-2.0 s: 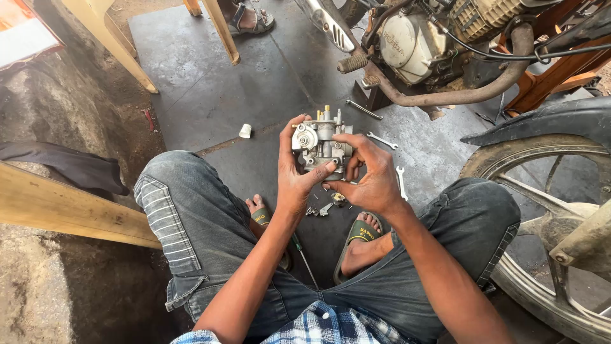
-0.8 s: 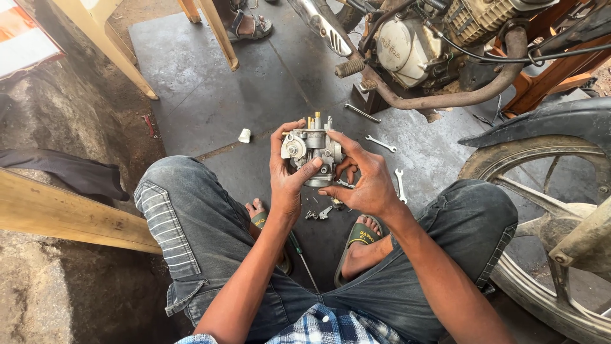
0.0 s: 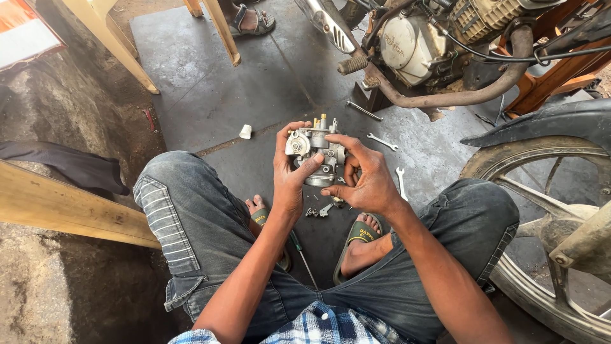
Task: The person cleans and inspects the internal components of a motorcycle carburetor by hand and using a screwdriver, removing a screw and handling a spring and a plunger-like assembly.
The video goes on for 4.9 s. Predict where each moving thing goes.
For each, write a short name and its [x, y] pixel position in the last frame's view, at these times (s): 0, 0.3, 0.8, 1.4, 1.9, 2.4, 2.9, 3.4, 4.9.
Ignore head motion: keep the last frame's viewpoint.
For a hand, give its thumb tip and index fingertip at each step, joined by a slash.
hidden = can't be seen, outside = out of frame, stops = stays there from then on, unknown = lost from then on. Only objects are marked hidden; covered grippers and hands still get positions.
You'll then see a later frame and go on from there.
left hand: [322, 157]/[302, 124] [321, 156]/[302, 123] [319, 154]/[303, 123] [324, 155]/[307, 122] [326, 157]/[309, 124] [325, 159]/[308, 125] [326, 157]/[307, 122] [325, 158]/[306, 121] [301, 158]/[288, 120]

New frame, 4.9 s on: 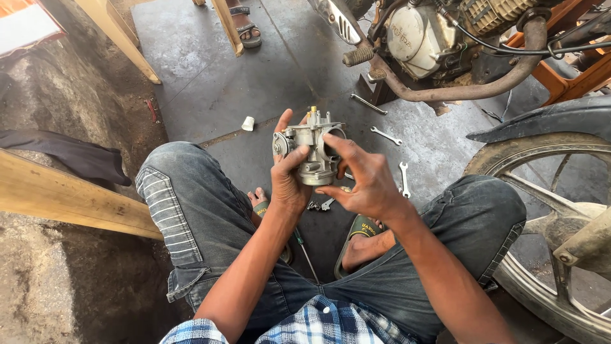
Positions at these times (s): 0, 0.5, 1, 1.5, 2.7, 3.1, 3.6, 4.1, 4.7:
silver metal carburetor: [311, 147] [311, 150] [316, 148] [320, 146] stops
left hand: [304, 151]/[290, 113] [305, 144]/[297, 115] [311, 145]/[302, 115] [317, 147]/[306, 116] [324, 149]/[311, 118] stops
right hand: [316, 194]/[328, 136] [314, 194]/[322, 146] [319, 191]/[329, 137] [319, 187]/[331, 134] [321, 191]/[333, 139] stops

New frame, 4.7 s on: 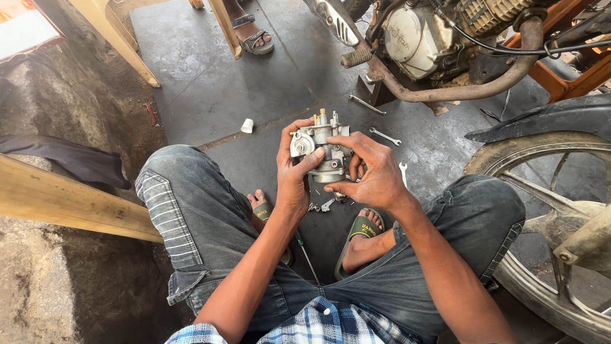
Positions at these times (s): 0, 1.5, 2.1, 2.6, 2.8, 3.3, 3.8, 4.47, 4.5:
silver metal carburetor: [322, 147] [348, 165] [338, 170] [318, 157] [318, 158] [308, 151] [308, 152] [322, 160] [323, 160]
long green-handled screwdriver: [304, 247] [304, 247] [304, 247] [304, 247] [304, 247] [309, 246] [313, 247] [488, 73] [490, 74]
left hand: [322, 152]/[308, 123] [313, 142]/[333, 127] [317, 145]/[336, 136] [289, 140]/[303, 124] [286, 143]/[302, 127] [272, 137]/[292, 121] [270, 139]/[290, 125] [289, 145]/[304, 136] [289, 145]/[305, 137]
right hand: [324, 192]/[327, 140] [375, 153]/[376, 116] [360, 171]/[356, 129] [352, 162]/[355, 118] [353, 121]/[358, 106] [286, 212]/[291, 210] [292, 183]/[295, 190] [606, 47]/[550, 51] outside/[558, 50]

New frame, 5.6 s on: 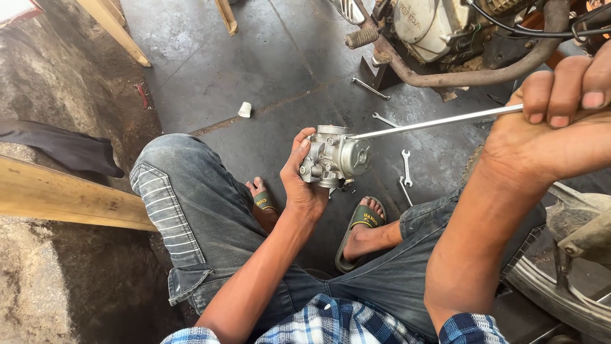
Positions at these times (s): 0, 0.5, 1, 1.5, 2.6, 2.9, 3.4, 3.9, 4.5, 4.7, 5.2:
long green-handled screwdriver: [511, 110] [511, 107] [509, 107] [510, 107] [526, 109] [529, 116] [534, 130] [538, 143] [565, 129] [560, 133] [550, 148]
left hand: [305, 142]/[312, 129] [305, 142]/[312, 128] [304, 141]/[312, 129] [304, 141]/[310, 128] [303, 141]/[309, 129] [304, 142]/[310, 130] [315, 146]/[314, 131] [315, 154]/[313, 133] [310, 152]/[310, 137] [313, 153]/[311, 135] [319, 157]/[320, 139]
right hand: outside/[588, 116] outside/[587, 113] outside/[586, 113] outside/[581, 111] outside/[604, 105] unknown

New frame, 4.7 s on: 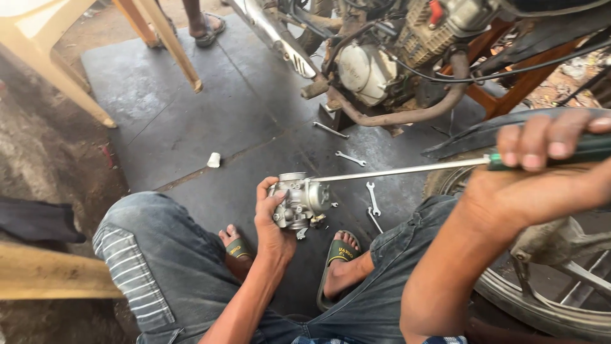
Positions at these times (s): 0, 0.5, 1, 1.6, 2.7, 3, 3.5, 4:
long green-handled screwdriver: [470, 162] [473, 172] [482, 173] [450, 140] [427, 135] [430, 138] [425, 136] [429, 158]
left hand: [278, 195]/[276, 178] [284, 198]/[284, 181] [285, 195]/[288, 180] [283, 193]/[289, 180] [281, 192]/[285, 179] [281, 192]/[285, 180] [275, 191]/[280, 176] [272, 192]/[277, 177]
right hand: outside/[571, 146] [595, 151]/[575, 180] [574, 145]/[553, 156] [488, 110]/[464, 117] [427, 115]/[419, 121] [436, 114]/[428, 121] [452, 114]/[420, 120] [522, 119]/[448, 134]

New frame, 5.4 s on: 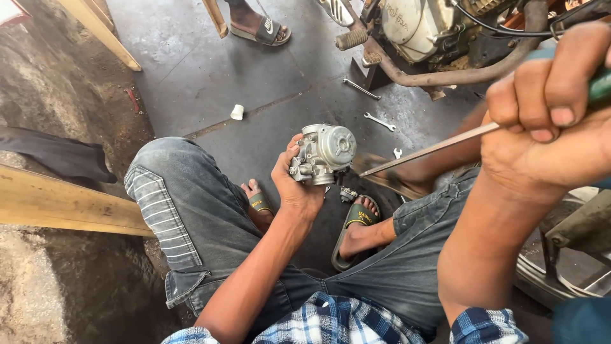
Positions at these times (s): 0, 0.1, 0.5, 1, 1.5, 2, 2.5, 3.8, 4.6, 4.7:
silver metal carburetor: [323, 154] [322, 155] [322, 153] [322, 153] [322, 154] [323, 154] [322, 154] [304, 148] stops
long green-handled screwdriver: [496, 126] [495, 128] [492, 119] [497, 115] [515, 136] [518, 141] [522, 141] [464, 77] [457, 64] [456, 63]
left hand: [295, 148]/[302, 133] [294, 148]/[302, 134] [292, 147]/[301, 133] [293, 147]/[301, 132] [293, 147]/[300, 134] [294, 148]/[301, 133] [293, 150]/[300, 133] [274, 148]/[280, 133] stops
right hand: outside/[566, 110] outside/[574, 114] outside/[571, 108] outside/[570, 100] outside/[604, 129] outside/[604, 150] outside/[608, 147] [493, 78]/[489, 39] [474, 62]/[502, 18] [465, 60]/[481, 30]

